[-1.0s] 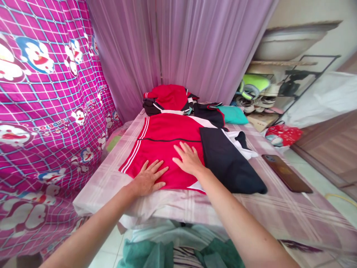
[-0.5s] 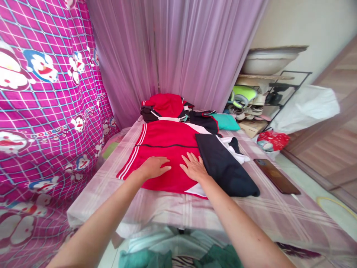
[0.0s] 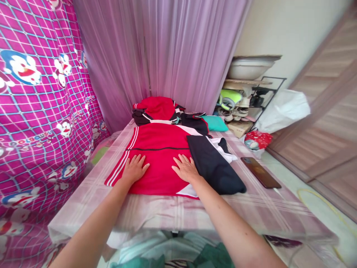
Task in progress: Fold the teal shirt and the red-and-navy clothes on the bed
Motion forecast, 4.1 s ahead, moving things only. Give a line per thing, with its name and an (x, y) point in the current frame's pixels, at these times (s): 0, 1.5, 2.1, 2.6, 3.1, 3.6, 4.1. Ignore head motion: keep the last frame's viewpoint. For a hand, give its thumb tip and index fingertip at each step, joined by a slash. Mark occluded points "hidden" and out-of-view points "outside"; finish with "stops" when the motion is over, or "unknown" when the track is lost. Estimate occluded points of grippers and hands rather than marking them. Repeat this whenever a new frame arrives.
left hand: (148, 164)/(145, 157) (147, 164)/(145, 156) (147, 164)/(144, 156) (147, 164)/(144, 156) (147, 164)/(144, 156) (146, 163)/(144, 156) (133, 183)/(136, 178)
right hand: (172, 166)/(174, 158) (206, 162)/(203, 158) (206, 162)/(203, 158) (206, 162)/(203, 158) (206, 162)/(203, 158) (208, 160)/(204, 157) (207, 146)/(210, 145)

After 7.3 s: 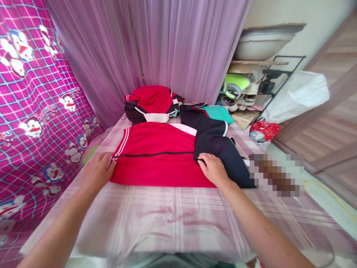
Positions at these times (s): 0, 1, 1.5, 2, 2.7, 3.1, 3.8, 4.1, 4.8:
red-and-navy zip jacket: (180, 156) (177, 158) (172, 155) (172, 155) (175, 156) (178, 157) (177, 156) (176, 155) (175, 159)
left hand: (119, 161)/(119, 155) (149, 173)/(150, 161) (146, 170)/(147, 157) (156, 164)/(154, 152) (142, 151)/(142, 149) (148, 165)/(149, 151) (147, 158)/(148, 157) unknown

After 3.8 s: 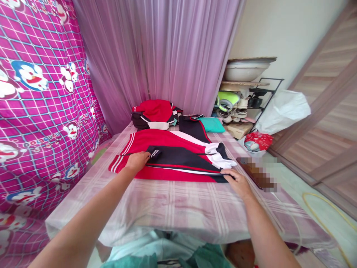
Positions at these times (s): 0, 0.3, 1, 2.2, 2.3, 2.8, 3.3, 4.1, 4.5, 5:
right hand: (224, 175)/(221, 173) (228, 174)/(223, 171) (227, 169)/(222, 160) (218, 168)/(215, 164) (227, 168)/(224, 166) (227, 174)/(227, 176) (204, 158)/(203, 152) (194, 166)/(194, 159) (204, 165)/(204, 160) (213, 164)/(217, 162)

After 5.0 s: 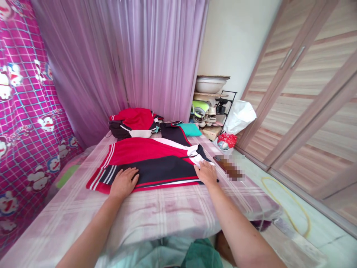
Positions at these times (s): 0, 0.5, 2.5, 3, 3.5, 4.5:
red-and-navy zip jacket: (154, 163) (154, 163) hidden (154, 172) (155, 170) (157, 161)
left hand: (138, 175)/(139, 171) (140, 176)/(141, 169) (160, 165)/(159, 160) (160, 166)/(159, 160) (160, 166)/(159, 160) (121, 144)/(122, 142)

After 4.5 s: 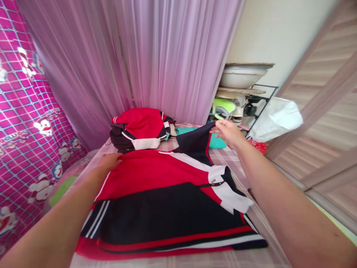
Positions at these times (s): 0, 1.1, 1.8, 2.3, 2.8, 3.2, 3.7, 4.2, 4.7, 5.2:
red-and-navy zip jacket: (167, 197) (166, 201) (165, 202) (162, 202) (162, 201) (165, 209) (164, 201) stops
left hand: (121, 158)/(123, 154) (109, 168)/(112, 164) (111, 168)/(109, 170) (140, 181)/(139, 169) (141, 181)/(140, 171) (176, 195)/(179, 175) (170, 217)/(168, 219) (153, 186)/(154, 182) (145, 172)/(140, 164) (147, 173)/(140, 165)
right hand: (213, 121)/(212, 125) (210, 159)/(207, 156) (211, 159)/(213, 158) (189, 169)/(189, 162) (212, 177)/(212, 173) (194, 189)/(187, 184) (190, 214)/(183, 213) (179, 183)/(177, 183) (175, 172)/(175, 165) (200, 168)/(203, 161)

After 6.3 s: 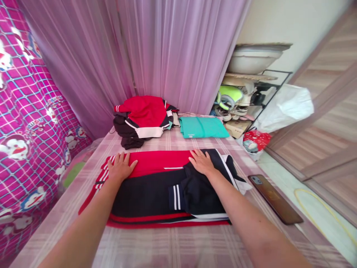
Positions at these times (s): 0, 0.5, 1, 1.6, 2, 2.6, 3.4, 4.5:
red-and-navy zip jacket: (165, 185) (165, 185) (174, 184) (176, 185) (173, 185) (172, 183) (164, 186) (164, 186)
left hand: (135, 160)/(128, 153) (136, 160)/(129, 153) (172, 195)/(174, 186) (162, 183)/(162, 180) (123, 157)/(121, 157) (119, 157)/(115, 154) (147, 165)/(143, 156) (148, 165)/(144, 156)
right hand: (190, 157)/(191, 151) (204, 157)/(204, 153) (229, 163)/(221, 161) (232, 164)/(223, 162) (224, 165)/(219, 159) (217, 168)/(212, 163) (200, 160)/(201, 154) (201, 155)/(198, 153)

